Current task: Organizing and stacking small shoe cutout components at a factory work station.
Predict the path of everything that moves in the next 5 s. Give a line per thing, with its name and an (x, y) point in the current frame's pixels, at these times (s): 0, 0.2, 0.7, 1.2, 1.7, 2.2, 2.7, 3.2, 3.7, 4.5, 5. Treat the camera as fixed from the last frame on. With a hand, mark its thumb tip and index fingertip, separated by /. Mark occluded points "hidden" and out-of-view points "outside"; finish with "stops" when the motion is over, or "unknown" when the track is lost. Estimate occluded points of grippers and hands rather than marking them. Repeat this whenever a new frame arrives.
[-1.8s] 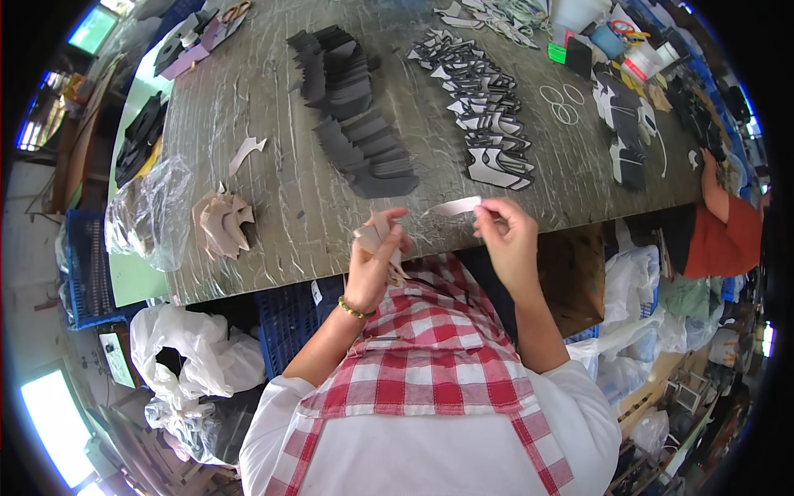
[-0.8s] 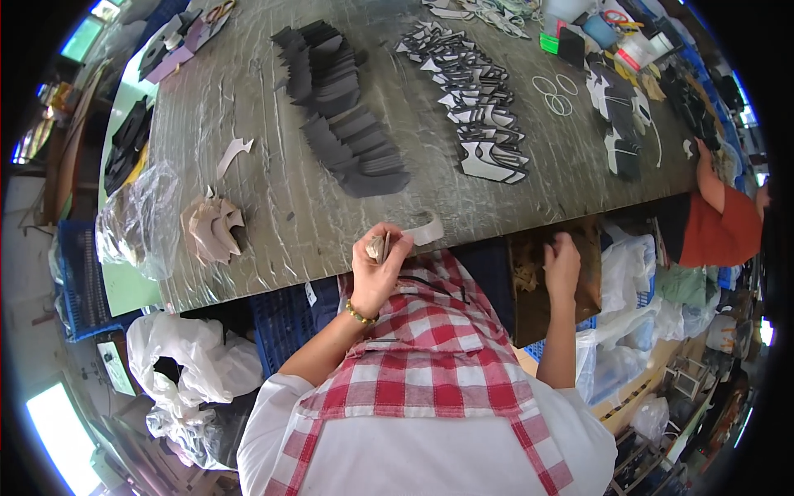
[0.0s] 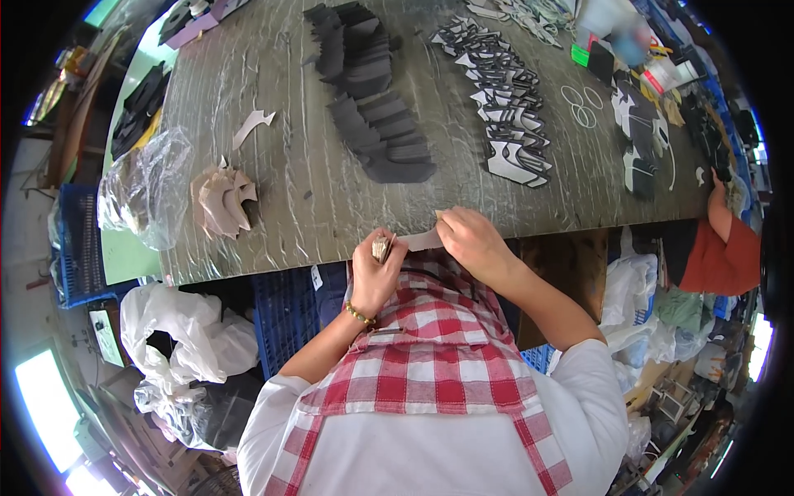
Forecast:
bundle of beige cutouts: (381, 248) (380, 248) (381, 241) (404, 239) (400, 225) (391, 248) (406, 243) (416, 244) (393, 227) (405, 248) (394, 243)
light curved shoe cutout: (423, 241) (419, 241) (436, 233) (458, 215) (486, 191) (448, 236) (435, 228) (436, 228) (514, 170) stops
light curved shoe cutout: hidden hidden hidden hidden hidden hidden hidden hidden (410, 214) (446, 232) (453, 239)
dark gray shoe cutout: hidden hidden hidden hidden (409, 182) (436, 219) (436, 224) (437, 224) (514, 172) stops
yellow backing paper scrap: (439, 215) (480, 229) (561, 261) hidden hidden hidden hidden hidden hidden hidden hidden
yellow backing paper: hidden hidden hidden hidden hidden hidden hidden hidden hidden (451, 224) (492, 228)
left hand: (401, 242)/(394, 253) (400, 243)/(393, 253) (410, 239)/(404, 248) (429, 229)/(424, 236) (403, 221)/(400, 188) (419, 240)/(416, 242) (406, 243)/(407, 234) (406, 244)/(413, 212) (415, 225)/(426, 219) (440, 239)/(434, 231) (427, 238)/(434, 241)
right hand: (444, 239)/(444, 232) (439, 239)/(441, 233) (567, 260)/(570, 264) (446, 252)/(460, 243) (508, 212)/(513, 211) (474, 245)/(475, 245) (455, 235)/(467, 238) (455, 231)/(465, 226) (519, 179)/(532, 165) (449, 244)/(451, 237) (509, 230)/(503, 228)

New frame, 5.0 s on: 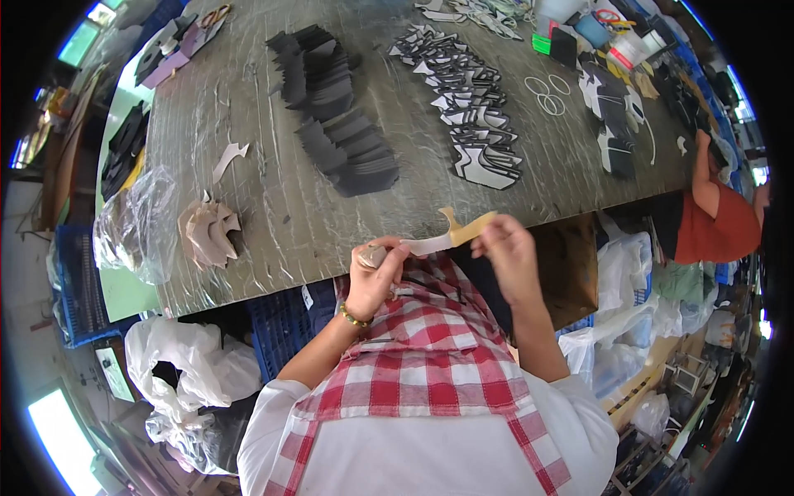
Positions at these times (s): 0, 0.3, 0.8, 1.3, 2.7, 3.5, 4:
bundle of beige cutouts: (372, 257) (363, 254) (381, 256) (403, 279) (378, 251) (354, 243) (389, 267)
light curved shoe cutout: (428, 246) (425, 237) (401, 221) (440, 221) (419, 230) (483, 174) (483, 174)
light curved shoe cutout: hidden hidden hidden hidden hidden (428, 222) (427, 247)
dark gray shoe cutout: hidden hidden (367, 186) (403, 237) (417, 227) (483, 177) (483, 177)
yellow backing paper: (468, 229) (553, 247) hidden hidden hidden hidden hidden
left hand: (403, 248)/(411, 250) (396, 245)/(402, 249) (405, 239)/(401, 232) (415, 268)/(407, 245) (381, 249)/(374, 230) (375, 223)/(385, 223) (422, 254)/(420, 240)
right hand: (484, 229)/(479, 228) (567, 243)/(574, 236) (417, 249)/(424, 245) (467, 225)/(470, 230) (441, 233)/(446, 223) (445, 213)/(446, 209) (429, 258)/(435, 254)

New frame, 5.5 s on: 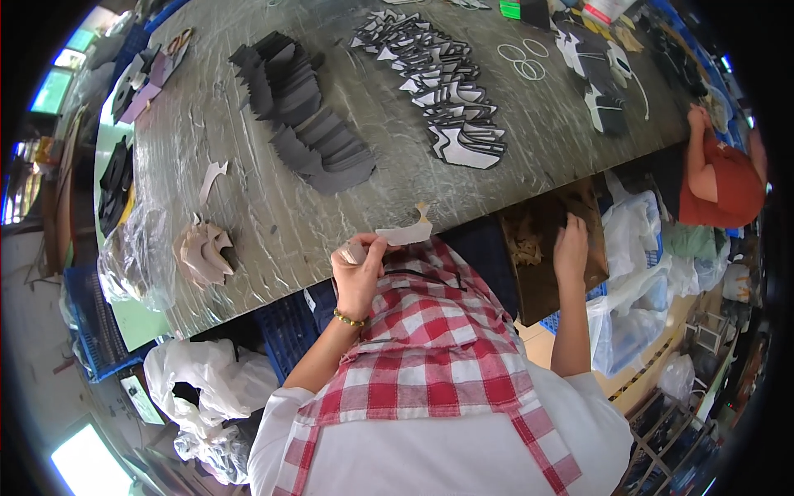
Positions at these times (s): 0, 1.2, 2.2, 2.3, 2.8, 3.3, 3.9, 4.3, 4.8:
bundle of beige cutouts: (352, 253) (360, 254) (354, 248) (356, 250) (380, 244) (378, 267) (372, 246) (377, 243) (356, 238)
light curved shoe cutout: (407, 232) (405, 233) (403, 219) (401, 218) (399, 212) (417, 219) (394, 225) (395, 225) (413, 207)
dark gray shoe cutout: hidden hidden hidden hidden (341, 183) (379, 224) (391, 224) (394, 222) (411, 206)
left hand: (379, 240)/(383, 243) (383, 239)/(389, 245) (379, 232)/(384, 237) (381, 233)/(382, 238) (388, 225)/(386, 213) (403, 256)/(392, 239) (376, 237)/(366, 238) (377, 237)/(366, 235) (367, 245)/(343, 212)
right hand: (563, 228)/(567, 213) (430, 231)/(429, 222) (531, 223)/(552, 217) (502, 226)/(530, 198) (422, 231)/(425, 226) (447, 225)/(453, 226) (419, 226)/(429, 226) (425, 229)/(440, 227) (441, 207)/(440, 200)

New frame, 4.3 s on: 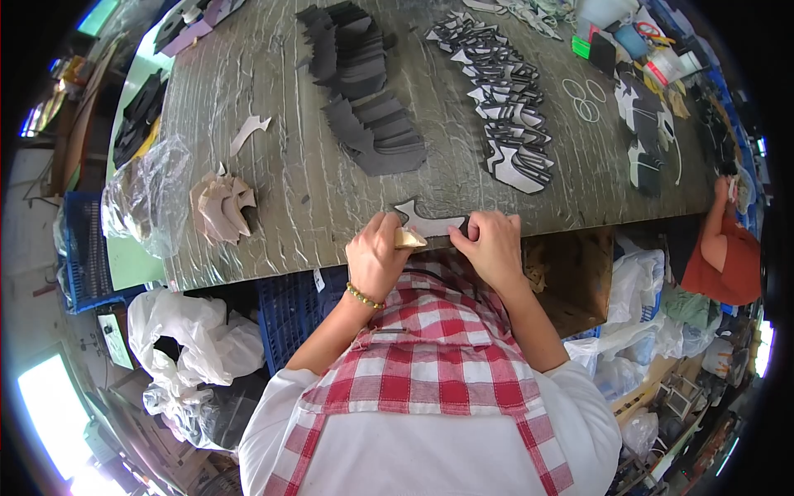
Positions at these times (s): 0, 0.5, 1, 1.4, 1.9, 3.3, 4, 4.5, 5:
bundle of beige cutouts: (408, 238) (391, 227) (407, 240) (377, 221) (387, 227) (400, 244) (387, 230) (400, 236) (422, 265)
light curved shoe cutout: (432, 224) (453, 212) (509, 176) stops
light curved shoe cutout: hidden hidden (430, 233) (452, 221) (435, 227) (449, 235) (454, 223) (439, 208) (468, 216)
dark gray shoe cutout: (432, 222) (452, 211) (509, 179) stops
dark gray shoe cutout: hidden hidden hidden hidden hidden hidden hidden (393, 169) (424, 223)
yellow backing paper: hidden hidden hidden hidden hidden (451, 229) (559, 258) hidden hidden
left hand: (410, 232)/(399, 227) (400, 237)/(385, 199) (434, 245)/(442, 237) (397, 206)/(408, 202) (402, 203)/(420, 189) (443, 240)/(440, 229) (424, 223)/(425, 228) (429, 227)/(430, 217) (436, 258)/(427, 231)
right hand: (457, 236)/(472, 237) (478, 219)/(480, 212) (441, 237)/(442, 226) (469, 215)/(469, 210) (461, 223)/(456, 214) (448, 245)/(456, 238) (579, 271)/(590, 260) (445, 239)/(456, 237) (499, 227)/(502, 226)

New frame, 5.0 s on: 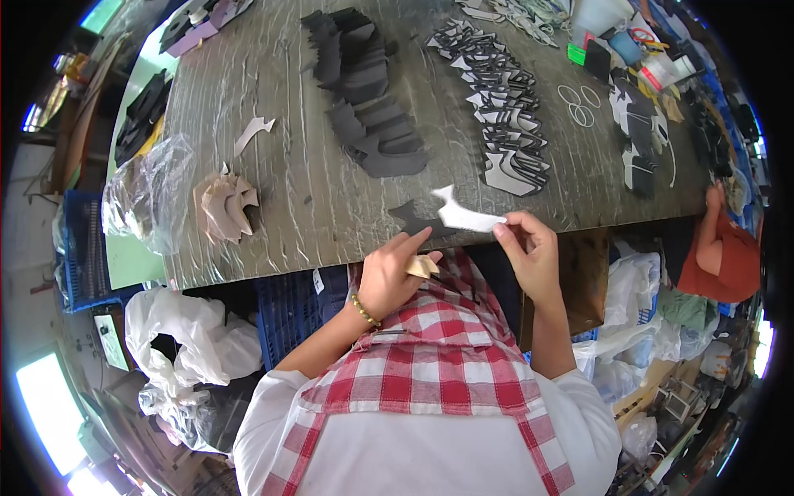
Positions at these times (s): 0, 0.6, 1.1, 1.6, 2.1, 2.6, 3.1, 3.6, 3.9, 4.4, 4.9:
bundle of beige cutouts: (421, 267) (406, 249) (406, 249) (392, 235) (411, 247) (399, 249) (390, 245) (400, 245) (403, 241) (422, 274) (396, 247)
light curved shoe cutout: (465, 217) (430, 229) (428, 229) (456, 215) (512, 187) stops
light curved shoe cutout: hidden hidden hidden hidden (441, 234) (446, 233) (452, 235) (446, 221) (452, 200) (466, 212) (434, 234)
dark gray shoe cutout: (423, 224) (426, 225) (428, 226) (455, 214) (512, 189) stops
dark gray shoe cutout: hidden hidden hidden hidden hidden hidden hidden hidden (396, 170) (434, 228) (434, 229)
yellow backing paper: hidden hidden hidden hidden hidden (446, 229) (547, 231) hidden hidden hidden hidden
left hand: (434, 260)/(426, 233) (408, 243)/(401, 240) (407, 240)/(394, 239) (395, 244)/(394, 215) (439, 253)/(452, 250) (442, 242)/(439, 235) (427, 240)/(429, 246) (426, 234)/(417, 240) (436, 239)/(437, 230) (428, 264)/(424, 234) (409, 236)/(401, 236)
right hand: (495, 229)/(499, 227) (453, 232)/(463, 232) (452, 232)/(466, 233) (479, 221)/(485, 216) (450, 240)/(449, 233) (451, 243)/(455, 238) (562, 233)/(560, 232) (451, 256)/(462, 240) (449, 241)/(456, 235) (488, 234)/(491, 229) (455, 244)/(460, 242)

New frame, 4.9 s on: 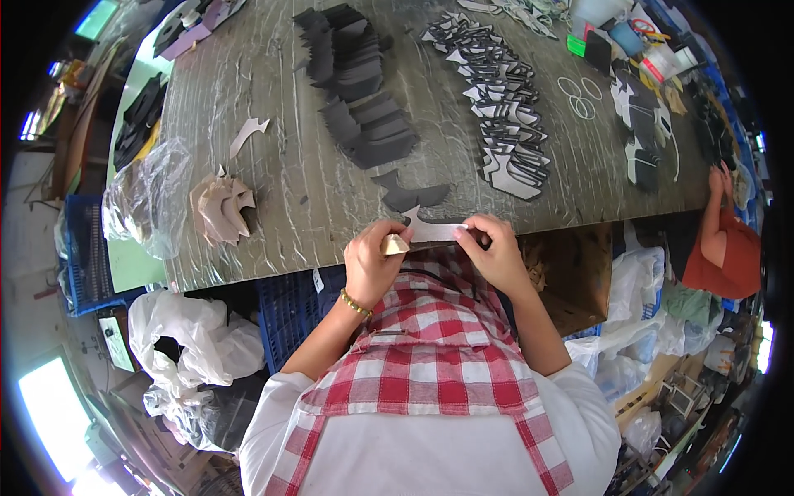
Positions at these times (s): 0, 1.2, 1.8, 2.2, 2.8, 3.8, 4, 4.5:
bundle of beige cutouts: (395, 244) (382, 232) (402, 240) (402, 249) (396, 248) (407, 248) (402, 264) (406, 249)
light curved shoe cutout: (433, 231) (464, 218) (513, 185) stops
light curved shoe cutout: hidden hidden (436, 231) (451, 226) (450, 236) (496, 194) (462, 222) (433, 230)
dark gray shoe cutout: (433, 226) (462, 218) (513, 187) stops
dark gray shoe cutout: (411, 196) (411, 196) (411, 196) (411, 196) (411, 196) (418, 206) (424, 223) (429, 226)
left hand: (408, 232)/(399, 233) (390, 239)/(382, 208) (432, 246)/(440, 249) (438, 243)/(435, 235) (428, 240)/(427, 246) (412, 240)/(407, 216) (425, 259)/(419, 238) (406, 247)/(404, 241)
right hand: (455, 240)/(460, 238) (488, 222)/(491, 216) (445, 238)/(447, 231) (465, 231)/(467, 225) (572, 243)/(573, 243) (508, 219)/(515, 218) (491, 232)/(496, 234) (457, 233)/(464, 234)

